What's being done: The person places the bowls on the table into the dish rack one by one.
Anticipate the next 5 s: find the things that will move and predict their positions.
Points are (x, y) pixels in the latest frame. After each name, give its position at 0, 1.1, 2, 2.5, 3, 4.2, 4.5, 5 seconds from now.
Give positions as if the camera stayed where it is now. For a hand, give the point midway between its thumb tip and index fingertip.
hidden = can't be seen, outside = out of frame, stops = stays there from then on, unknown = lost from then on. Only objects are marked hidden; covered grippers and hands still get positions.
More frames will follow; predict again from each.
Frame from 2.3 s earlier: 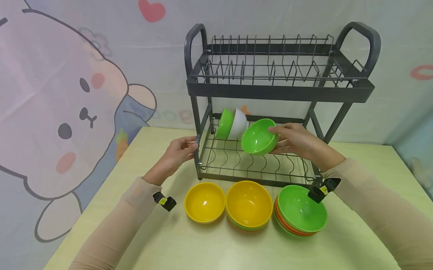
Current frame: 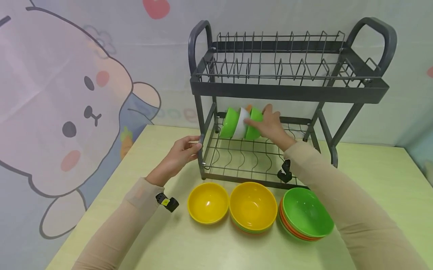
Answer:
small yellow bowl: (208, 203) (208, 203) (208, 203) (208, 203) (208, 204) (203, 195) (204, 190) (211, 181)
left hand: (201, 141) (201, 144) (193, 165) (197, 184) (198, 189) (194, 181) (195, 176) (200, 168)
right hand: (250, 118) (254, 120) (260, 122) (257, 134) (254, 149) (233, 170) (225, 170) (221, 169)

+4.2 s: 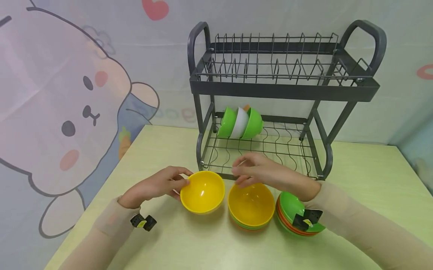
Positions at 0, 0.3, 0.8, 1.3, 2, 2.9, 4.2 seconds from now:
small yellow bowl: (202, 192) (203, 187) (210, 178) (219, 170) (245, 151) (269, 141) (274, 128)
left hand: (194, 178) (194, 173) (199, 165) (206, 159) (194, 147) (199, 143) (199, 143)
right hand: (231, 167) (223, 167) (220, 166) (228, 159) (252, 143) (269, 135) (274, 122)

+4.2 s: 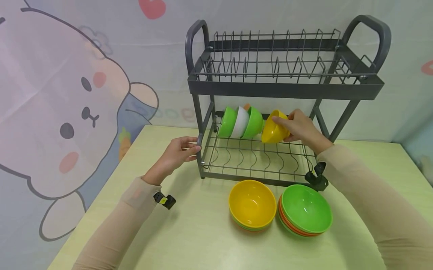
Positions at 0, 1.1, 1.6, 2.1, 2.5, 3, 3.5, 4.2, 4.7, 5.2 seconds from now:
small yellow bowl: (275, 127) (269, 124) stops
left hand: (199, 144) (200, 144) (199, 144) (200, 144) (200, 144) (197, 144) (203, 148) (225, 174) (234, 180) (234, 185)
right hand: (274, 121) (263, 118) (258, 119) (260, 119) (264, 122) (269, 123) (269, 132) (274, 164) (277, 186) (274, 194)

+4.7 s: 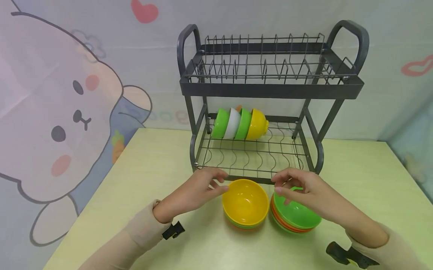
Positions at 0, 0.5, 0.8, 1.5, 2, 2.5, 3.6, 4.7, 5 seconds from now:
orange-yellow bowl: (246, 202) (246, 202) (245, 202) (244, 200) (245, 189) (248, 184) (261, 166) (275, 147) (279, 144)
left hand: (227, 180) (228, 185) (227, 185) (225, 184) (226, 174) (228, 171) (207, 151) (193, 141) (194, 141)
right hand: (269, 184) (267, 191) (266, 191) (266, 186) (263, 174) (261, 172) (272, 158) (284, 140) (285, 137)

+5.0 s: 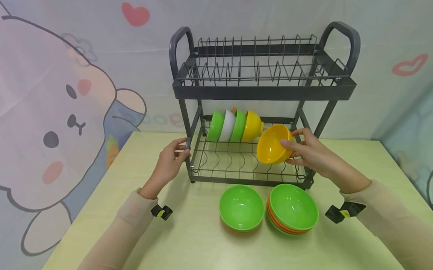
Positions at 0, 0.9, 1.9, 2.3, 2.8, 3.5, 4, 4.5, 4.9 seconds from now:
orange-yellow bowl: (275, 145) (274, 135) (270, 127) stops
left hand: (189, 144) (189, 144) (189, 144) (189, 144) (189, 144) (189, 144) (188, 145) (189, 148) (198, 156)
right hand: (280, 138) (273, 129) (265, 123) (262, 123) (261, 124) (263, 127) (266, 125) (268, 126) (267, 129)

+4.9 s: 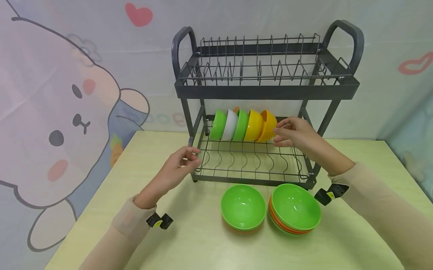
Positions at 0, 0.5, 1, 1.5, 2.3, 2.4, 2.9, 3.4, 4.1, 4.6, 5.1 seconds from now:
medium green bowl: (243, 206) (243, 206) (243, 206) (243, 206) (244, 206) (244, 206) (244, 198) (245, 192) (248, 189) (251, 187) (257, 182)
left hand: (201, 155) (214, 170) (224, 180) (226, 187) (224, 191) (224, 191) (224, 185) (226, 178) (227, 176) (228, 174) (216, 163)
right hand: (270, 128) (273, 142) (276, 157) (273, 173) (272, 183) (272, 183) (270, 182) (264, 177) (260, 177) (263, 177) (270, 173)

